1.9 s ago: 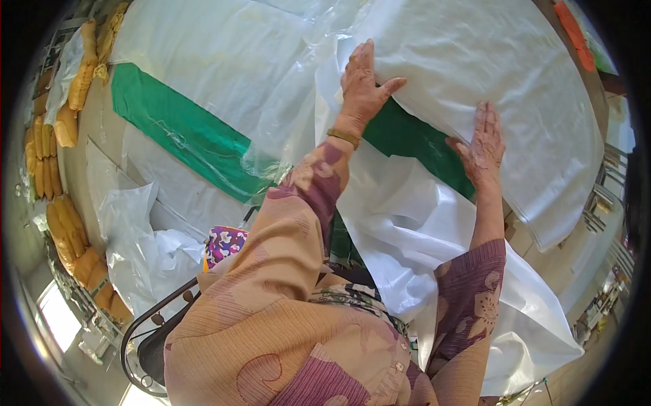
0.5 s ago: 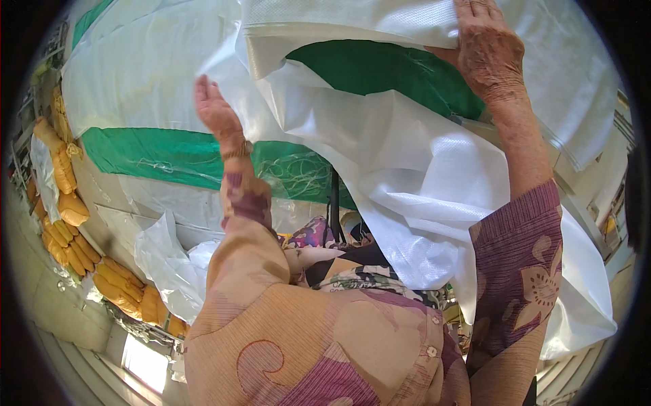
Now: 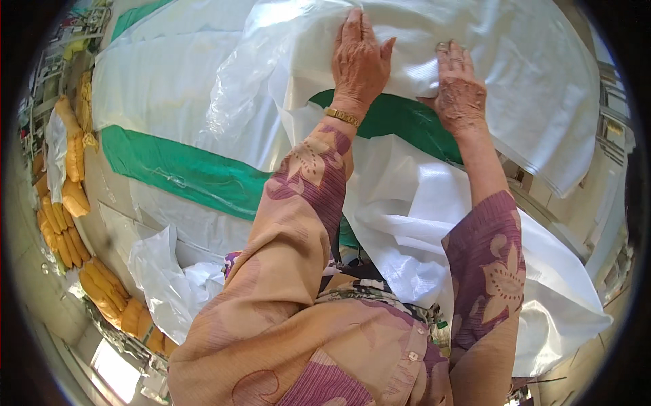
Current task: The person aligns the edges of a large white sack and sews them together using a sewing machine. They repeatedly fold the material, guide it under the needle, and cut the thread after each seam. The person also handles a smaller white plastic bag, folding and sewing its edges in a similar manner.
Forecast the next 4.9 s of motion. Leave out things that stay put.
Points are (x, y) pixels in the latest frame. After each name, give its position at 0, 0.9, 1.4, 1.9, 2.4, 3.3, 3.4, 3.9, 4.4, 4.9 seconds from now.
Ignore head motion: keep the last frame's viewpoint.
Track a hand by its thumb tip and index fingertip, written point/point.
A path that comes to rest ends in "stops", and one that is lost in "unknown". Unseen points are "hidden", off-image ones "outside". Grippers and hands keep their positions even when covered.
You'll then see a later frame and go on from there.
clear plastic bag: (249, 81) (281, 36) outside outside (438, 390) (450, 369) (454, 340) (457, 393) (465, 390) (454, 396)
left hand: (391, 40)/(366, 14) (391, 13)/(400, 7) outside/(496, 381) outside (579, 357)/(608, 301) (561, 296)/(573, 277) (511, 376)/(527, 360) (480, 399)/(477, 394) (472, 403)/outside (475, 397)/(477, 397)
right hand: (428, 93)/(441, 45) (429, 367)/(438, 338) (432, 295)/(466, 285) (412, 329)/(425, 311) (483, 369)/(487, 359) (475, 364)/(468, 360) (477, 364)/(469, 359) (456, 402)/(476, 372) (450, 398)/(452, 397) (439, 391)/(441, 390)

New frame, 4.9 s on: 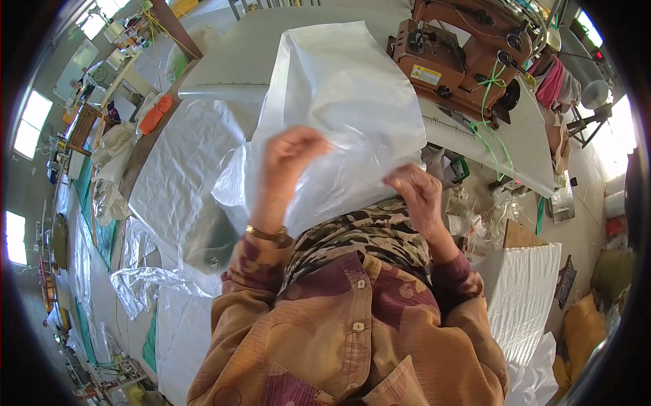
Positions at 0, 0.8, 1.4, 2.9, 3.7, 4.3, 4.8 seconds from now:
white woven sack: (341, 101) (341, 101) (345, 122) (394, 130) (391, 156) (386, 169) (370, 164)
clear plastic bag: (310, 178) (219, 156) (324, 131) (368, 138) (372, 176) (362, 183) (359, 176)
right hand: (390, 184)/(392, 181) (299, 127)/(325, 64) (409, 144)/(416, 140) (446, 173)/(447, 175) (450, 75)/(460, 91) (440, 105)/(447, 75) (422, 154)/(420, 149)

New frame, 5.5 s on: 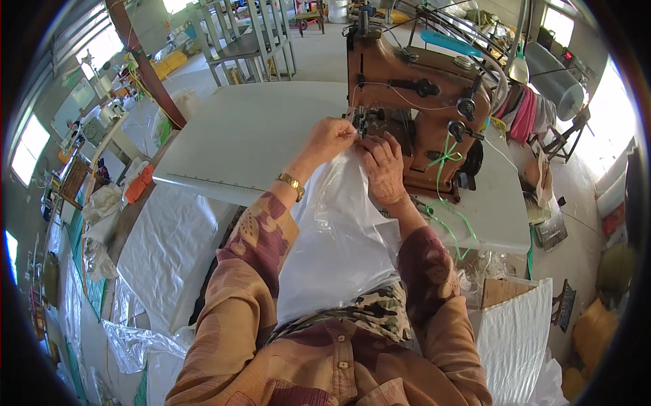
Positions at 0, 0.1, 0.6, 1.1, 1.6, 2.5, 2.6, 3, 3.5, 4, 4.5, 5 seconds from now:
white woven sack: (336, 244) (336, 242) (336, 242) (337, 237) (337, 234) (328, 241) (327, 245) (358, 254) (358, 254) (358, 254) (355, 234) (325, 275)
clear plastic bag: (320, 244) (321, 242) (327, 243) (322, 236) (324, 233) (308, 231) (299, 239) (270, 246) (268, 229) (275, 260) (277, 259) (276, 267)
left hand: (354, 136)/(348, 136) (351, 133)/(344, 130) (354, 127)/(349, 123) (354, 126)/(351, 123) (353, 116)/(351, 114) (283, 267)/(266, 227) (262, 278)/(245, 252) (195, 250)/(195, 249) (297, 274)/(306, 256) (327, 291)/(318, 271) (308, 280)/(312, 281) (336, 295)/(333, 293)
right hand: (362, 162)/(358, 146) (362, 160)/(358, 144) (368, 152)/(363, 139) (364, 155)/(362, 141) (368, 144)/(366, 138) (363, 145)/(364, 135) (366, 143)/(365, 133) (398, 212)/(403, 199) (333, 246)/(332, 243) (307, 319)/(308, 311) (401, 237)/(418, 227) (338, 326)/(352, 329)

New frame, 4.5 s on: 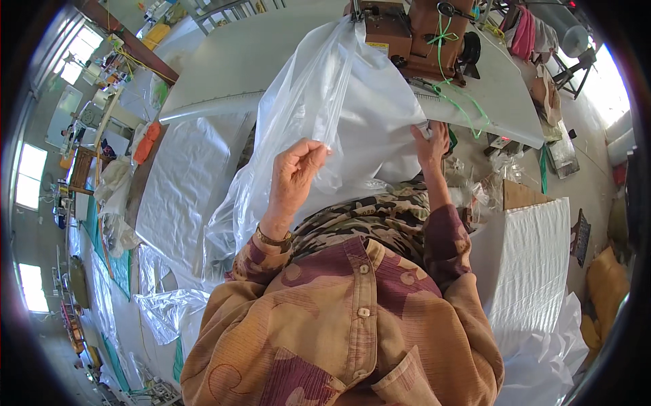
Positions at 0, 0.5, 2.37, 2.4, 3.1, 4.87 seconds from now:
white woven sack: (366, 127) (340, 135) (325, 108) (325, 107) (341, 117) (327, 122)
clear plastic bag: (290, 132) (289, 145) (295, 112) (295, 111) (285, 102) (262, 163)
left hand: (324, 148)/(328, 154) (354, 168)/(351, 166) (338, 156)/(341, 149) (337, 153)/(341, 145) (351, 53)/(351, 48) (206, 183)/(203, 183)
right hand: (412, 128)/(428, 119) (360, 202)/(376, 208) (347, 58)/(356, 69) (346, 58)/(355, 70) (354, 50)/(355, 64) (287, 164)/(286, 171)

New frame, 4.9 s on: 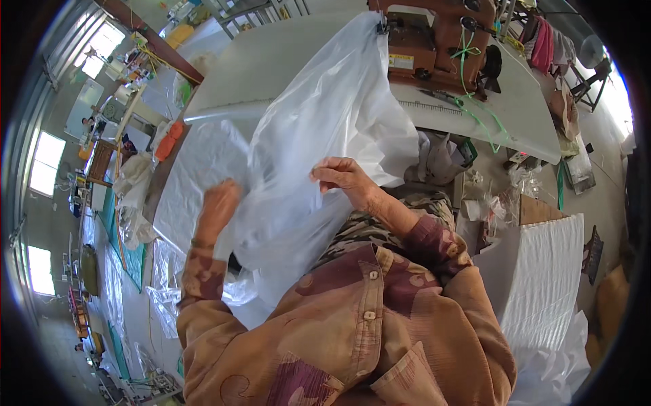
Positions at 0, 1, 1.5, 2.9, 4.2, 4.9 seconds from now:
white woven sack: (356, 132) (367, 136) (362, 168) (363, 144) (386, 115) (387, 142)
clear plastic bag: (290, 167) (321, 132) (312, 144) (320, 134) (319, 111) (318, 136)
left hand: (233, 182)/(230, 182) (333, 167)/(341, 165) (350, 175)/(354, 173) (365, 184)/(372, 171) (373, 123)/(357, 96) (277, 187)/(278, 190)
right hand: (315, 170)/(314, 176) (394, 144)/(401, 134) (349, 217)/(358, 217) (378, 68)/(382, 80) (392, 61)/(384, 74) (353, 144)/(340, 150)

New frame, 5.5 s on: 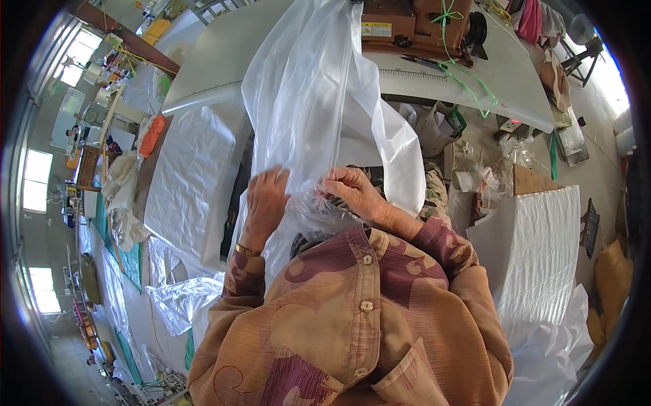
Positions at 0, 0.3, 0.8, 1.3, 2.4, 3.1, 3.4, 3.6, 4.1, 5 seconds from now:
white woven sack: (361, 117) (361, 117) (349, 115) (309, 131) (267, 110) (282, 101) (306, 84) (305, 76) (304, 60) (324, 73)
clear plastic bag: (290, 137) (292, 125) (290, 129) (281, 141) (231, 152) (254, 138) (272, 121) (271, 113) (273, 95) (283, 112)
left hand: (290, 185)/(284, 172) (331, 169)/(329, 166) (323, 163)/(328, 163) (333, 168)/(332, 165) (308, 175)/(312, 165) (316, 178)/(322, 155) (336, 167)/(347, 154) (339, 136)/(350, 124) (349, 58)/(352, 56) (347, 135)/(348, 121)
right hand: (325, 182)/(325, 192) (323, 189)/(328, 184) (379, 161)/(381, 149) (333, 220)/(342, 215) (287, 174)/(282, 168) (350, 34)/(347, 51) (355, 33)/(353, 44) (354, 34)/(356, 46) (355, 33)/(357, 50) (369, 124)/(359, 121)

